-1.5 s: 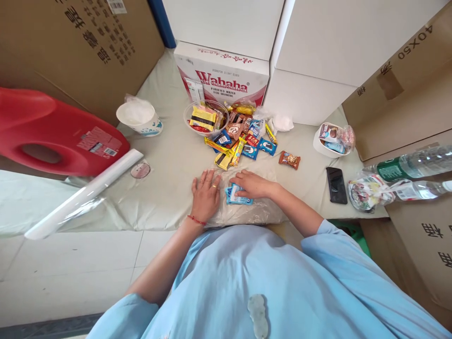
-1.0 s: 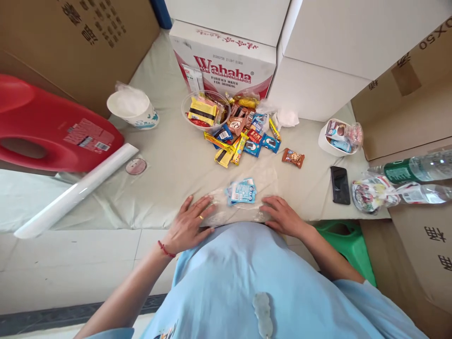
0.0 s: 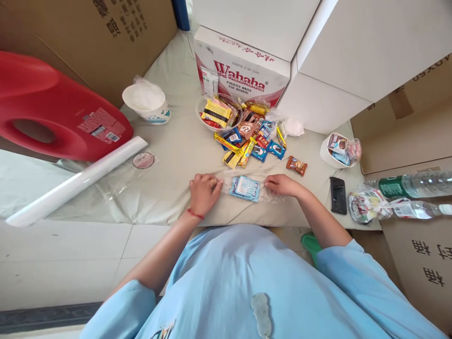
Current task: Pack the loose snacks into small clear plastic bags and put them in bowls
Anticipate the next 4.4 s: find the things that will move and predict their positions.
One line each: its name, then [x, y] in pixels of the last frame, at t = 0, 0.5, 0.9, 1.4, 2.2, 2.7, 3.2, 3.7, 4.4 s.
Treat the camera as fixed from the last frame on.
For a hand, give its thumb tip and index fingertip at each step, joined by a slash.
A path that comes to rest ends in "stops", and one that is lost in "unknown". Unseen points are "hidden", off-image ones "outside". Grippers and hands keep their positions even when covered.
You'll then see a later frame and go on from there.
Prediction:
light blue snack packets: [245, 188] [245, 188] [243, 184] [245, 183] [242, 178] [284, 173] [318, 158] [342, 147] [350, 148]
clear plastic bag: [244, 186] [248, 185] [245, 186] [250, 185] [243, 178] [285, 173] [319, 158] [342, 147] [350, 148]
left hand: [223, 182]/[220, 188] [225, 176]/[220, 167] [220, 176]/[220, 176] [245, 196]/[251, 186] [223, 210]/[231, 202] [213, 201]/[216, 198] stops
right hand: [266, 183]/[268, 187] [250, 169]/[248, 168] [245, 198]/[236, 194] [263, 190]/[260, 185] [224, 181]/[233, 175] [293, 172]/[285, 165] unknown

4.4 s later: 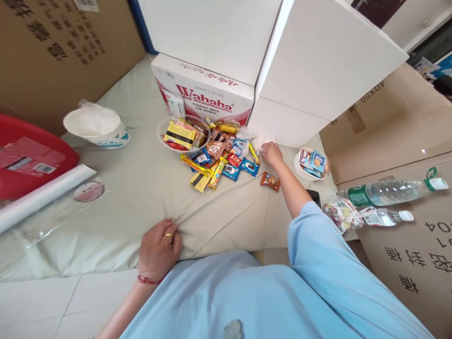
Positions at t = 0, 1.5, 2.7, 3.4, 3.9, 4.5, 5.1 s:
clear plastic bag: [264, 144] [231, 204] [226, 207] [234, 207] [213, 207] [213, 214] [228, 225]
left hand: [175, 232]/[180, 228] [225, 215]/[221, 218] [211, 215]/[211, 219] [185, 209]/[190, 212] [179, 215]/[182, 217] [181, 217]/[187, 219] [202, 223]/[203, 220]
right hand: [264, 153]/[262, 148] [239, 212]/[241, 204] [231, 214]/[241, 196] [268, 211]/[271, 207] [228, 211]/[225, 212] [224, 217]/[225, 216] [244, 199]/[247, 201]

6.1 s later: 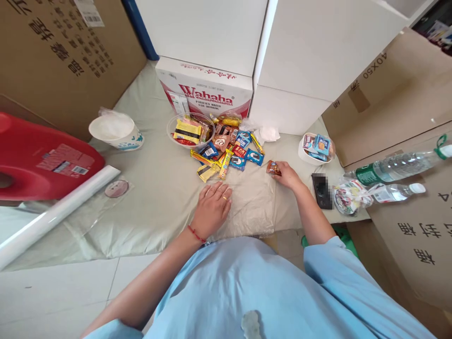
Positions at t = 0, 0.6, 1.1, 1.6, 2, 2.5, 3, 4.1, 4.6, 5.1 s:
clear plastic bag: [249, 205] [249, 205] [249, 205] [249, 205] [249, 205] [249, 205] [237, 208] [241, 195] [238, 196] [232, 199]
brown snack packet: [274, 169] [233, 201] [222, 214] [222, 214] [222, 214] [222, 214] [222, 214] hidden hidden hidden
blue Oreo packet: [255, 157] [255, 157] [258, 157] [238, 200] [239, 202] [238, 202] [237, 202] [243, 199] [236, 198] [234, 200]
left hand: [227, 203]/[232, 194] [223, 210]/[226, 195] [222, 210]/[226, 196] [223, 210]/[226, 196] [223, 211]/[226, 196] [214, 213]/[218, 198] [199, 230]/[205, 229] [236, 204]/[243, 197] [232, 208]/[239, 205] [205, 194]/[202, 193]
right hand: [276, 176]/[275, 163] [240, 210]/[233, 195] [259, 161]/[257, 155] [241, 213]/[238, 197] [244, 208]/[240, 197] [241, 210]/[240, 197] [260, 228]/[256, 230] [236, 178]/[239, 162] [243, 208]/[231, 202] [243, 210]/[228, 208]

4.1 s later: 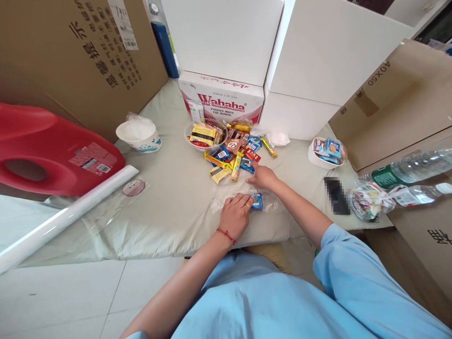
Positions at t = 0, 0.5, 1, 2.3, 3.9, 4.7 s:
clear plastic bag: [251, 200] [247, 200] [242, 203] [238, 196] [321, 148] [317, 145]
blue Oreo packet: [255, 201] [248, 200] [245, 202] [238, 196] [321, 147] [317, 144]
left hand: [248, 205]/[255, 199] [244, 209]/[251, 207] [217, 194]/[214, 195] [248, 219]/[253, 208] unknown
right hand: [247, 180]/[250, 165] [256, 209]/[243, 203] [255, 212]/[239, 210] [242, 193]/[240, 196] [323, 141]/[327, 142] [322, 139]/[317, 136]

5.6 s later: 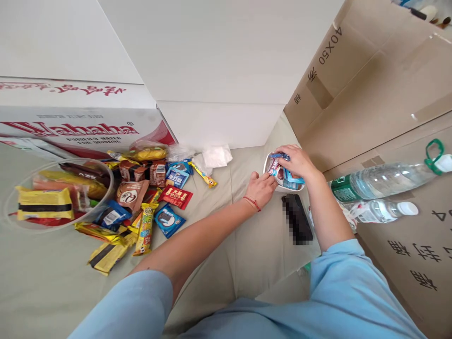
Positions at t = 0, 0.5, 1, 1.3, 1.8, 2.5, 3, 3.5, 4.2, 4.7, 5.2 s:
light blue snack packets: [294, 175] [291, 153] [288, 132] [286, 121] stops
clear plastic bag: [280, 160] [271, 165] [276, 165] hidden hidden hidden hidden hidden hidden hidden hidden
blue Oreo packet: [280, 160] [271, 165] [276, 165] hidden hidden hidden hidden hidden hidden hidden hidden
white bowl of wrapped snacks: [284, 174] [279, 175] [279, 175] [282, 170] [286, 142] [283, 128] [280, 132] stops
clear plastic bag: hidden hidden hidden hidden hidden hidden [216, 158] [169, 263] [172, 261] [180, 267] [164, 264]
left hand: [273, 183]/[272, 188] [243, 206]/[248, 206] [158, 274]/[166, 270] [164, 281]/[175, 276] unknown
right hand: [278, 159]/[272, 154] [265, 157]/[266, 147] [288, 168]/[283, 162] [272, 185]/[270, 183] [283, 155]/[280, 156] [283, 145]/[280, 140] [222, 164]/[219, 163] [170, 271]/[179, 259] [184, 260]/[191, 248] [189, 258]/[201, 231] [202, 252]/[204, 249]

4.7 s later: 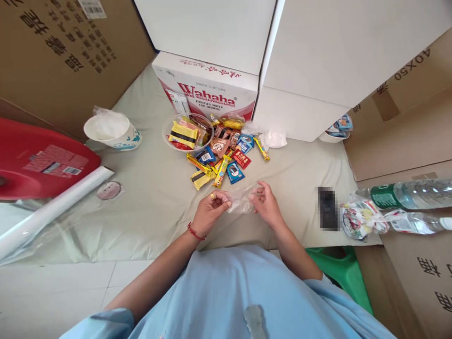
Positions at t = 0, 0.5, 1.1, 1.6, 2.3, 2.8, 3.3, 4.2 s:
clear plastic bag: [241, 201] [231, 195] [246, 207] [236, 214] [233, 218] [228, 206] [235, 220] [236, 218]
left hand: [232, 203]/[224, 203] [204, 191]/[201, 197] [245, 202]/[241, 194] [224, 184]/[224, 190] [209, 214]/[206, 209] [197, 210]/[197, 213] [210, 231]/[213, 238] [217, 219]/[219, 201]
right hand: [252, 195]/[257, 185] [259, 196]/[258, 196] [258, 194]/[255, 195] [248, 200]/[248, 197] [262, 198]/[261, 201] [260, 195]/[254, 201] [284, 197]/[286, 191] [201, 160]/[197, 154]

